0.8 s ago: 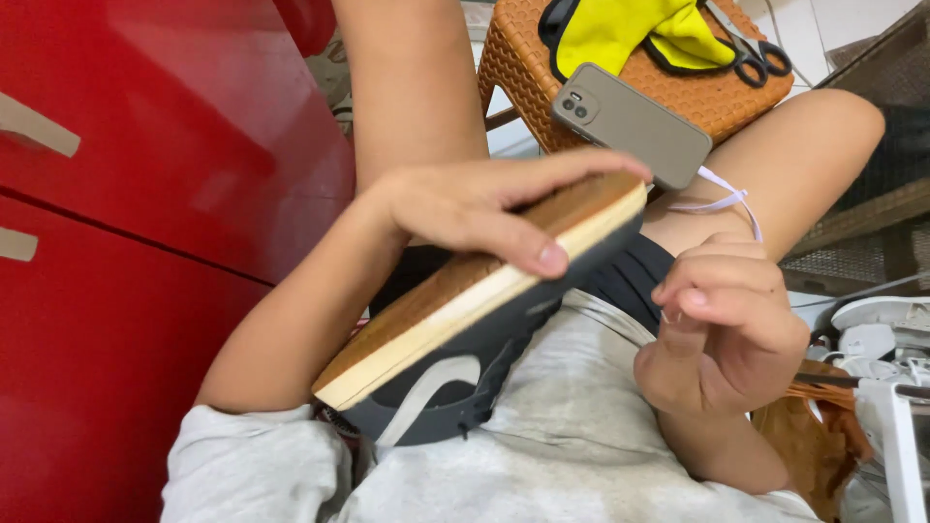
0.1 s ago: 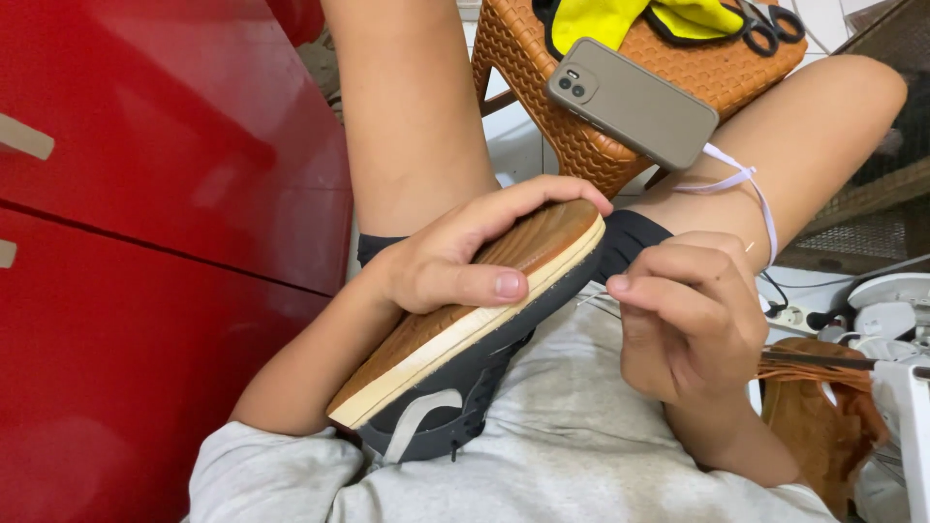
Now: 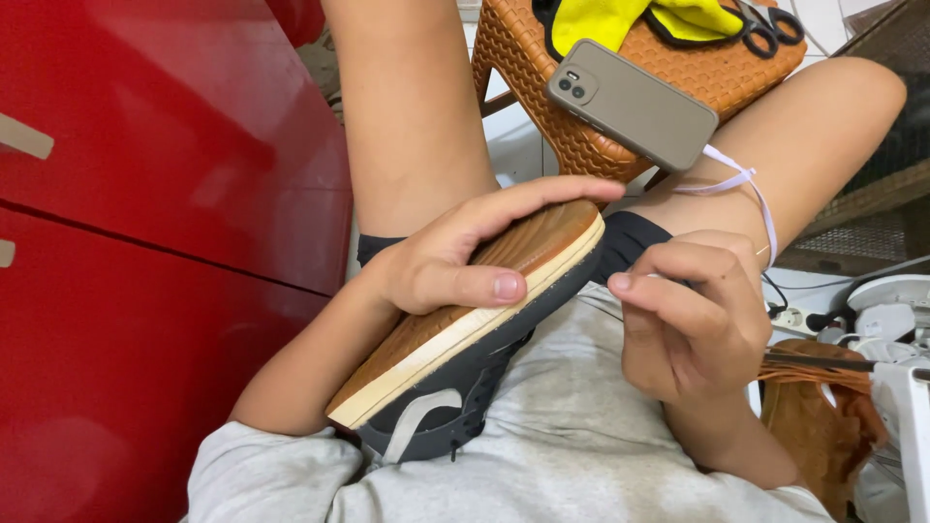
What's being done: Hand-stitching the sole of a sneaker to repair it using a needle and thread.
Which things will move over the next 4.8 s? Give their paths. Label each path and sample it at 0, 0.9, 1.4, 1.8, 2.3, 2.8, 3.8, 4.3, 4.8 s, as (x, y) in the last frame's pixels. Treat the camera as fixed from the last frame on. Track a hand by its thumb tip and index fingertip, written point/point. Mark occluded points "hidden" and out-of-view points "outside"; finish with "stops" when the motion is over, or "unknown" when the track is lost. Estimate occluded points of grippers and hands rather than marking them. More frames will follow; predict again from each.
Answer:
right hand: (639, 286)/(626, 283) (627, 282)/(603, 288) (632, 276)/(609, 281) (628, 279)/(608, 284) (630, 278)/(607, 287) (630, 277)/(610, 283) (627, 278)/(606, 281) (620, 284)/(593, 290) (620, 281)/(586, 293)

